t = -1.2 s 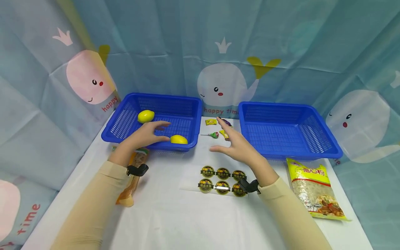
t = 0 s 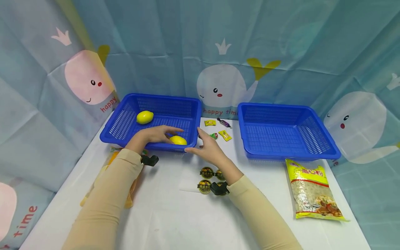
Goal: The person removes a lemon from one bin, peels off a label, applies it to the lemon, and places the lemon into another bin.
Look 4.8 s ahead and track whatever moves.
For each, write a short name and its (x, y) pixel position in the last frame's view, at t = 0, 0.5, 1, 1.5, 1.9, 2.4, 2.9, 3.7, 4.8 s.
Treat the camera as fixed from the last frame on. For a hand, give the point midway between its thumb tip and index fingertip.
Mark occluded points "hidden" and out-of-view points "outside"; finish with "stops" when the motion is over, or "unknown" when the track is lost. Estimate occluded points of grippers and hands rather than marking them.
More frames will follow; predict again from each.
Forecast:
yellow lemon: (178, 141) (177, 140) (174, 131) (181, 132) (195, 142) (210, 148) (217, 154) (216, 149) (217, 152)
left hand: (175, 138) (174, 139) (171, 130) (176, 131) (191, 140) (205, 147) (212, 154) (210, 148) (207, 151)
right hand: (186, 137) (187, 137) (187, 137) (189, 136) (196, 142) (211, 149) (218, 155) (216, 149) (219, 151)

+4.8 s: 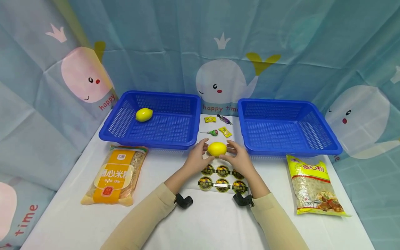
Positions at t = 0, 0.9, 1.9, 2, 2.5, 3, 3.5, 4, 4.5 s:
left hand: (207, 148) (202, 166) (203, 170) (203, 170) (203, 170) (203, 168) stops
right hand: (220, 148) (218, 170) (215, 172) (214, 171) (213, 170) (215, 171) (217, 156) (216, 149) (213, 151)

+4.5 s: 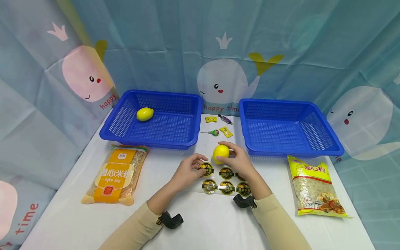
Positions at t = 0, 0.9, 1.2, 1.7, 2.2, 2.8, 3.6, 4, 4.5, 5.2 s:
yellow lemon: (221, 154) (217, 164) (216, 164) (216, 165) (216, 163) (214, 161) stops
round black and gold sticker: (207, 169) (208, 165) (207, 165) (209, 166) (209, 165) (212, 162) (213, 161) stops
left hand: (203, 167) (205, 164) (206, 164) (207, 165) (205, 165) (205, 164) (205, 164) (205, 164) (205, 164) (208, 159)
right hand: (214, 151) (213, 161) (212, 162) (210, 161) (212, 160) (212, 157) (211, 156) (212, 156) stops

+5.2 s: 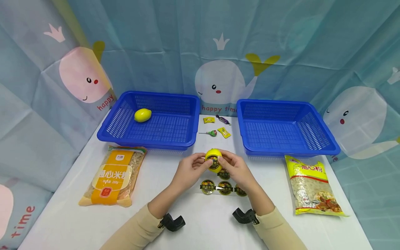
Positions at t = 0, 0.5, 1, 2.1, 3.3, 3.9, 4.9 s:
yellow lemon: (214, 160) (213, 163) (212, 164) (212, 162) (256, 134) (286, 144) (286, 144)
round black and gold sticker: (213, 162) (213, 165) (213, 165) (213, 163) hidden hidden (290, 145)
left hand: (206, 159) (209, 162) (209, 163) (209, 160) (244, 133) (237, 137) (194, 129)
right hand: (213, 155) (213, 156) (245, 143) (332, 136) (332, 141) unknown

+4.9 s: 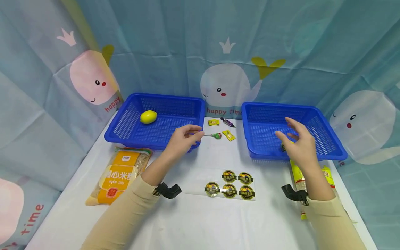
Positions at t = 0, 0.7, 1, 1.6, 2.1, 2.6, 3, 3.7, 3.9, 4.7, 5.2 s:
yellow lemon: (148, 117) (148, 117) (148, 117) (148, 117) (148, 117) (151, 117) (151, 118) (155, 111) (156, 109) (175, 129) (192, 142)
left hand: (199, 131) (155, 118) (147, 102) (150, 97) (151, 108) (147, 114) (145, 116) (148, 106) (148, 106) (166, 124) (183, 140)
right hand: (278, 124) (200, 133) (195, 133) (194, 136) (194, 135) (194, 135) (194, 136) (194, 136) (194, 135) (197, 134) (199, 142)

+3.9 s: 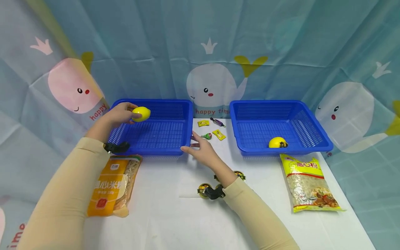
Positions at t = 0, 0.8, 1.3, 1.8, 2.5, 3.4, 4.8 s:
yellow lemon: (141, 114) (160, 133) (178, 145) (203, 149) (209, 153) stops
left hand: (134, 111) (152, 129) (170, 143) (196, 149) (203, 155) (203, 153) (203, 182)
right hand: (182, 138) (185, 136) (187, 144) (205, 150) (209, 154) (210, 150) (216, 178)

